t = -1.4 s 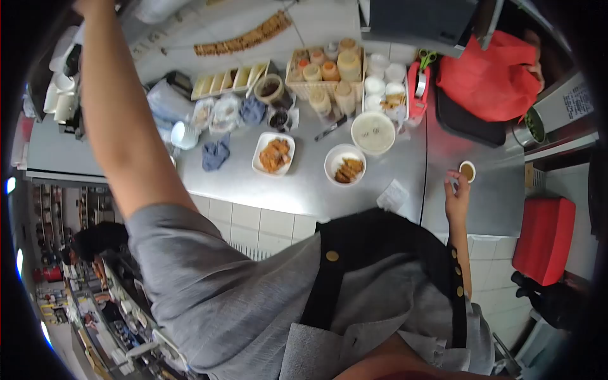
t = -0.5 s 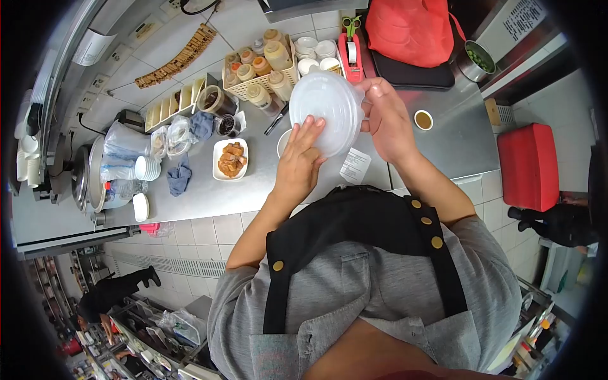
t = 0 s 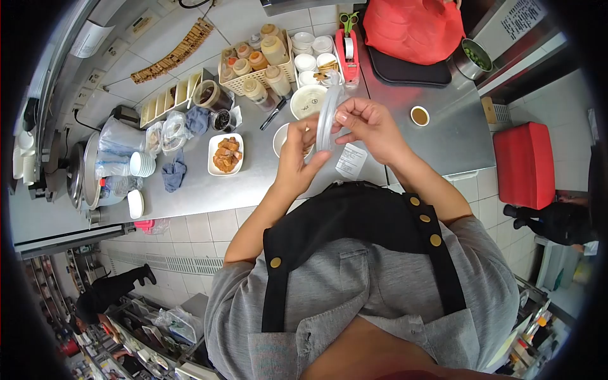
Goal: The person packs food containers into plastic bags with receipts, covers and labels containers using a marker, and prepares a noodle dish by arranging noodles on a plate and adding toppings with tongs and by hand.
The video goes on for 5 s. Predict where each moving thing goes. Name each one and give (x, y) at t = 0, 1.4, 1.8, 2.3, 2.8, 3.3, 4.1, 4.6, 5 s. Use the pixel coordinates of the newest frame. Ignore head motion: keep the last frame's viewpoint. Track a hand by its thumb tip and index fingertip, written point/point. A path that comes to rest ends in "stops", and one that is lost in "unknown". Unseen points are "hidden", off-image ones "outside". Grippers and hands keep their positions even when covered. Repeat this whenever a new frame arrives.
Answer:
clear round plastic lid: (328, 121) (362, 151) (359, 162) (362, 164) (359, 121) (364, 128) (339, 131) (321, 128) (312, 130)
clear round plastic lid: hidden hidden hidden hidden hidden hidden (279, 96) (199, 153) (199, 156)
left hand: (331, 150)/(318, 124) (335, 142)/(336, 142) (341, 144)/(344, 145) (342, 138)/(346, 142) (334, 137)/(334, 133) (340, 145)/(339, 140) (262, 110)/(259, 109) (201, 162)/(192, 157) (285, 115)/(283, 110)
right hand: (338, 114)/(334, 119) (383, 125)/(382, 114) (361, 149)/(354, 140) (367, 145)/(356, 138) (372, 105)/(376, 84) (386, 106)/(389, 96) (378, 124)/(378, 121) (352, 108)/(354, 110) (348, 120)/(353, 118)

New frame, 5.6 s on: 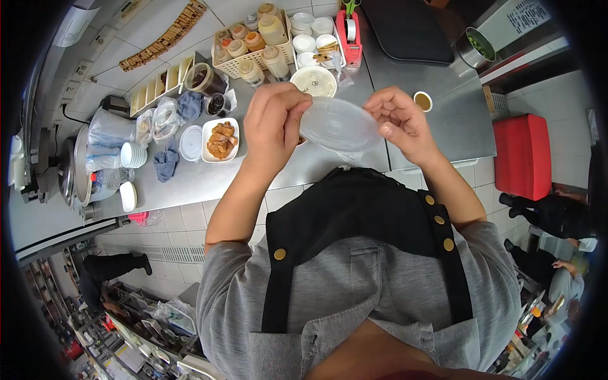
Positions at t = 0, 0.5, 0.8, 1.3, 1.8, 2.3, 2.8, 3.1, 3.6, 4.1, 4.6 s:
clear round plastic lid: (339, 124) (343, 145) (342, 95) (342, 95) (344, 96) (341, 98) (329, 95) (326, 97) (381, 117) (371, 114) (370, 115)
clear round plastic lid: hidden hidden hidden hidden hidden hidden hidden hidden (163, 136) (188, 147) (187, 147)
left hand: (307, 101)/(301, 98) (336, 132)/(340, 124) (343, 124)/(342, 116) (339, 116)/(343, 117) (347, 123)/(349, 121) (348, 120)/(349, 118) (350, 122)/(348, 117) (337, 121)/(334, 115) (163, 159)/(166, 152) (199, 151)/(198, 153) (206, 132)/(206, 125)
right hand: (373, 125)/(373, 113) (341, 153)/(354, 147) (348, 136)/(366, 129) (349, 137)/(365, 128) (356, 123)/(362, 125) (357, 122)/(357, 119) (354, 124)/(360, 117) (349, 111)/(355, 107) (400, 95)/(398, 104) (386, 124)/(386, 124) (396, 127)/(400, 125)

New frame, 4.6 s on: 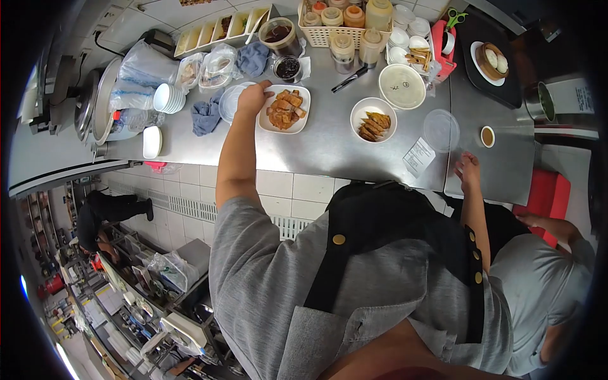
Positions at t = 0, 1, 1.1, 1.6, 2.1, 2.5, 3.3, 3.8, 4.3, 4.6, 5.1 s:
square white dish of fried pork: (285, 108) (313, 122) (342, 123) (443, 136) (435, 150) (416, 153) (394, 150) (415, 127) (485, 100) (506, 47) (478, 26)
left hand: (269, 94)/(270, 87) (280, 138)/(282, 122) (303, 137)/(305, 119) (403, 136)/(409, 117) (398, 147)/(404, 129) (379, 155)/(385, 138) (359, 155)/(364, 139) (380, 132)/(385, 116) (460, 94)/(460, 85) (490, 47)/(490, 44) (468, 30)/(467, 26)
right hand: (462, 154)/(464, 152) (473, 135)/(478, 128) (469, 131)/(471, 124) (481, 158)/(479, 149) (466, 182)/(458, 181) (448, 162)/(443, 162) (410, 157)/(385, 127) (433, 142)/(415, 100) (525, 100)/(521, 99) (532, 128)/(540, 116) (497, 149)/(503, 124)

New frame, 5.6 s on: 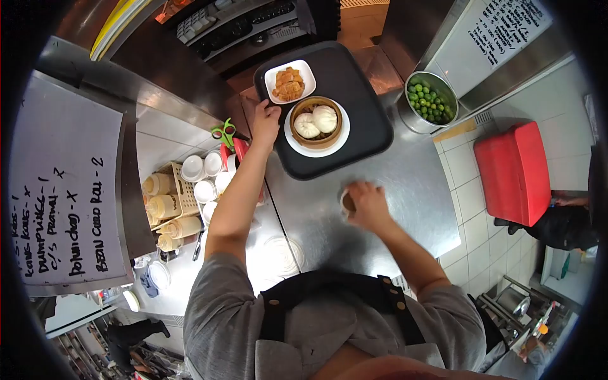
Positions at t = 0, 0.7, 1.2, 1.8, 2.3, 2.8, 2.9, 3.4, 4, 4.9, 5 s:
small cup of brown sauce: (350, 200) (366, 130) stops
wooden clothespin: hidden hidden hidden hidden hidden (104, 214) (104, 224) (248, 210) (304, 154) (295, 172) (295, 172)
left hand: (277, 107)/(265, 102) (228, 270)/(228, 264) (87, 310)/(75, 296) (66, 308)/(59, 294) (103, 219)/(108, 212) (103, 217)/(105, 216) (107, 229)/(108, 228) (229, 218)/(228, 213) (300, 158)/(292, 161) unknown
right hand: (352, 217)/(348, 189) (363, 151)/(371, 117) (392, 203)/(398, 192) (344, 244)/(358, 237) (366, 321)/(372, 322) (392, 306)/(395, 307) (397, 298)/(401, 300) (416, 291)/(426, 292) (446, 296)/(453, 296) unknown

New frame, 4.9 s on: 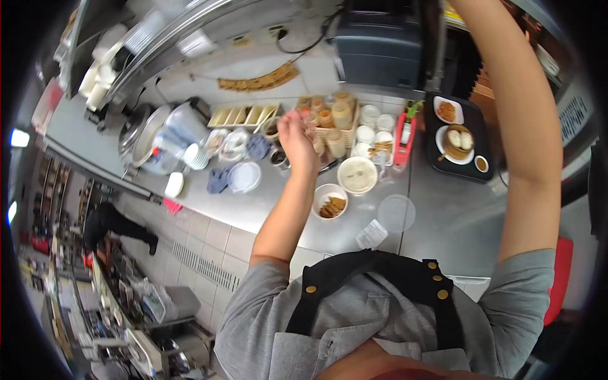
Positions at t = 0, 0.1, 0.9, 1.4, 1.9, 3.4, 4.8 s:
printed paper order receipt: (195, 44) (195, 44) (290, 212) (308, 228) (307, 223) (269, 182) hidden

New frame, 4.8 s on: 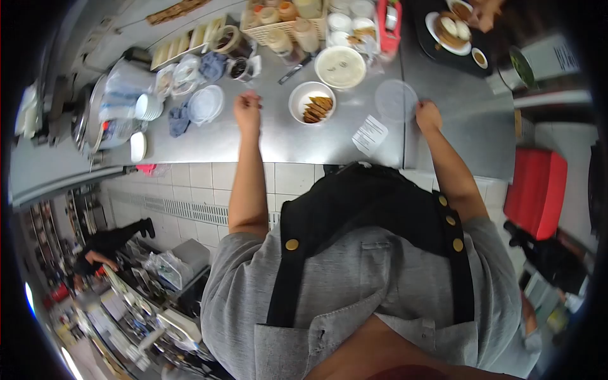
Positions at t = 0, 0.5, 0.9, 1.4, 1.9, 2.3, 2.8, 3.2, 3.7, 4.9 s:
small clear plastic lid: hidden hidden hidden hidden (133, 64) (236, 109) (301, 120) (314, 122) (306, 125) (315, 118)
white paper bowl of fried dumplings: (313, 104) (313, 104) (313, 104) (313, 104) (313, 104) (307, 107) (322, 124) (320, 121) (310, 128) (316, 121)
left hand: (256, 95)/(253, 94) (138, 87)/(139, 88) unknown
right hand: (418, 102)/(422, 105) (428, 107)/(438, 104) (385, 127)/(406, 124) (396, 131)/(413, 128) (355, 95)/(360, 98) (327, 103)/(332, 95) (340, 115)/(337, 103) (341, 113)/(337, 105) (338, 119)/(335, 108) (334, 124)/(333, 112)

